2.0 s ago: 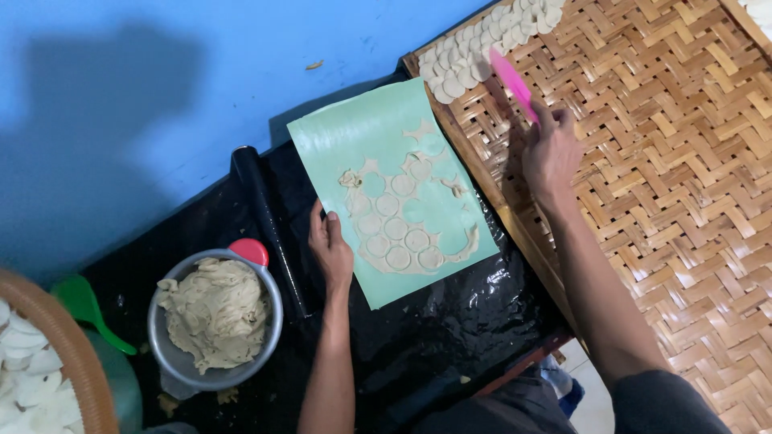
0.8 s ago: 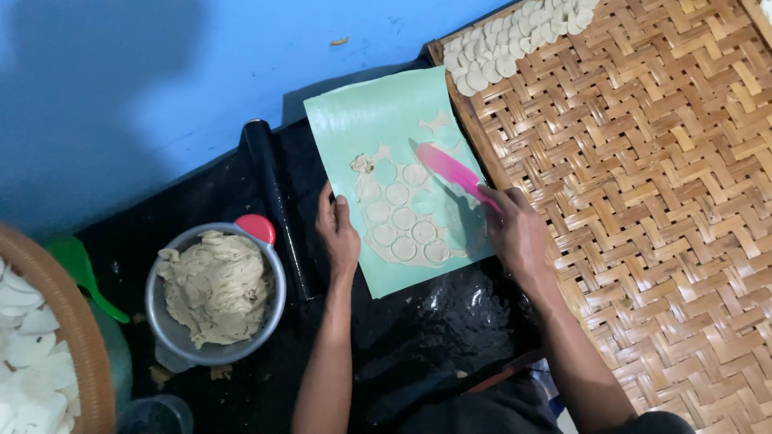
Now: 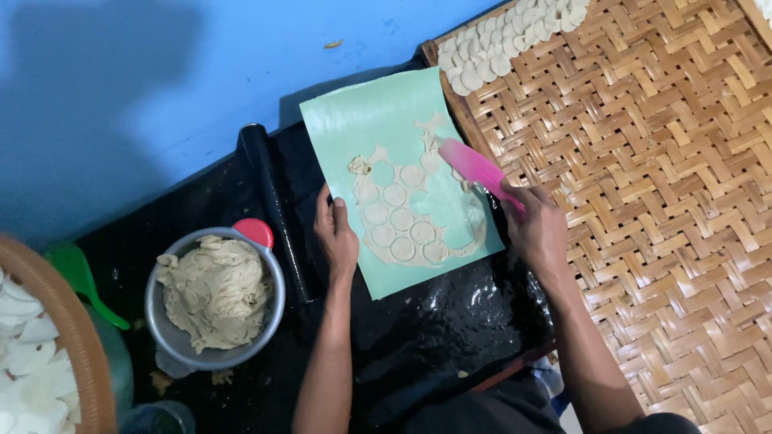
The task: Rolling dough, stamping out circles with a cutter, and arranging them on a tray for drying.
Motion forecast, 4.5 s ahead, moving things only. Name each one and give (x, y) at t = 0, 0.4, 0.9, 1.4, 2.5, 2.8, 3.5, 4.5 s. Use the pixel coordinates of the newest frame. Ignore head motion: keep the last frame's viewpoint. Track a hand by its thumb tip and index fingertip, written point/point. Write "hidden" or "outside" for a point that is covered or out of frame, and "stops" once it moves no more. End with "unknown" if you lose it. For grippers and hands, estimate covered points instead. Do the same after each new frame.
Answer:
pink spatula: (476, 169) (465, 150) (482, 149) (474, 170) (540, 80) (543, 79) (469, 192) (465, 183)
round dough disc: (431, 160) (431, 160) (431, 160) (431, 160) (526, 52) stops
right hand: (504, 204)/(504, 186) (496, 188)/(495, 170) (505, 189)/(509, 171) (498, 204)/(501, 188) (549, 121)/(556, 112) (558, 116)/(563, 103) (494, 230)/(496, 213) (493, 219)/(492, 201)

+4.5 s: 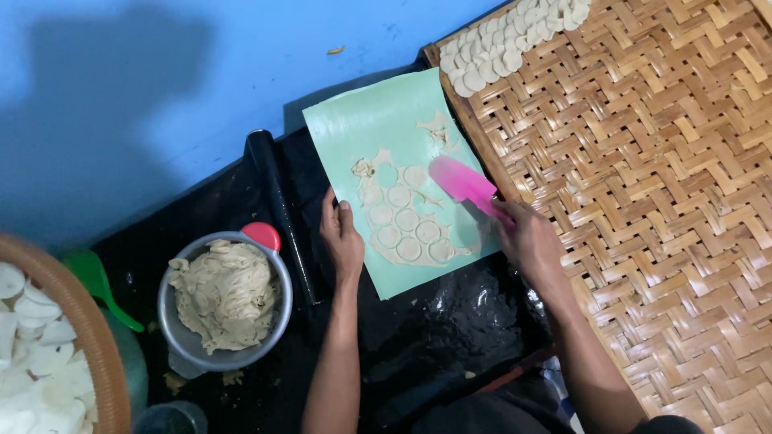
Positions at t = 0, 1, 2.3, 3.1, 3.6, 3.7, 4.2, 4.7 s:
pink spatula: (466, 184) (554, 86) (446, 206) (440, 206) (466, 175) (451, 189) (432, 194) (447, 189)
round dough disc: (415, 176) (530, 61) hidden hidden hidden hidden hidden hidden
round dough disc: (399, 195) (399, 195) (399, 195) (399, 195) (399, 195) (399, 195) (399, 195) (411, 169)
right hand: (495, 221)/(493, 202) (562, 125)/(569, 119) (483, 243)/(480, 223) (477, 243)/(471, 224) (493, 220)/(494, 198) (486, 228)/(485, 206) (465, 225)/(465, 210) (476, 229)/(471, 224)

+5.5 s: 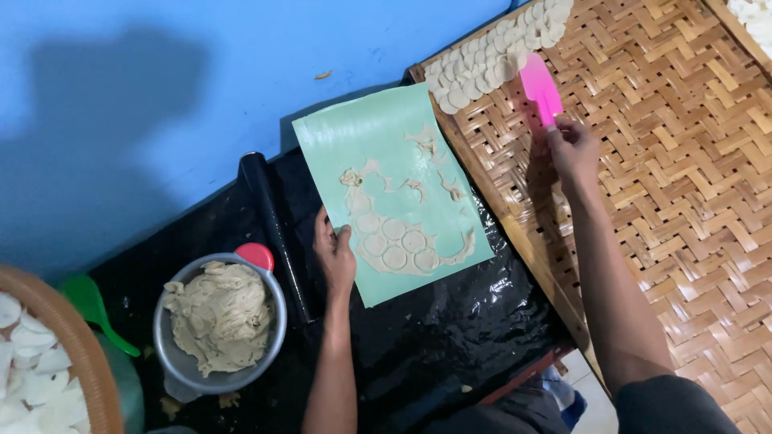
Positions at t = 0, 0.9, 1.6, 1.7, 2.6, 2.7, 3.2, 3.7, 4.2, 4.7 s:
pink spatula: (540, 89) (485, 133) (434, 225) (434, 226) (431, 226) (428, 227) (446, 206) (553, 90) (553, 73) (468, 161)
round dough disc: (393, 229) (393, 229) (393, 229) (393, 229) (393, 229) (393, 229) (405, 190) (528, 65) (526, 52) hidden
right hand: (551, 126)/(550, 123) (511, 172)/(514, 156) (471, 249)/(470, 232) (469, 249)/(468, 235) (468, 247)/(467, 232) (467, 247)/(467, 233) (477, 242)/(472, 232) (562, 129)/(571, 123) (563, 113)/(573, 98) (498, 201)/(500, 181)

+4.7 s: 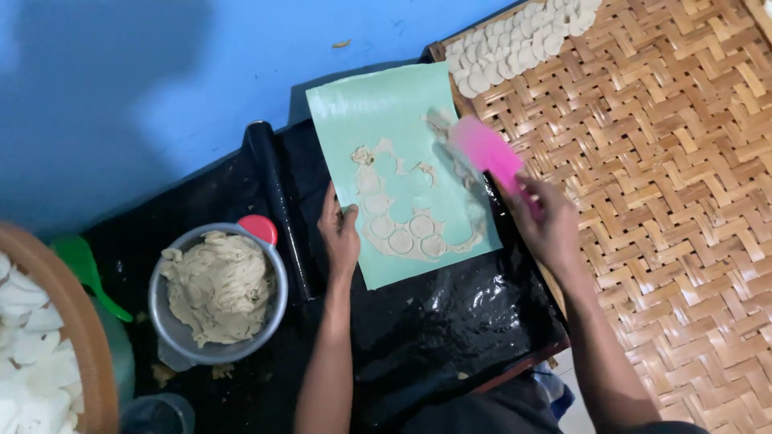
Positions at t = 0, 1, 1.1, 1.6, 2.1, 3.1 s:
pink spatula: (490, 154) (484, 234) (487, 219) (475, 230) (498, 228) (506, 197)
round dough disc: (432, 246) (432, 246) (432, 246) (432, 246) (432, 246) (468, 180)
right hand: (516, 198)/(520, 178) (530, 264)/(523, 246) (528, 252)/(521, 236) (521, 257)/(513, 241) (537, 259)/(538, 239) (536, 243)/(531, 229)

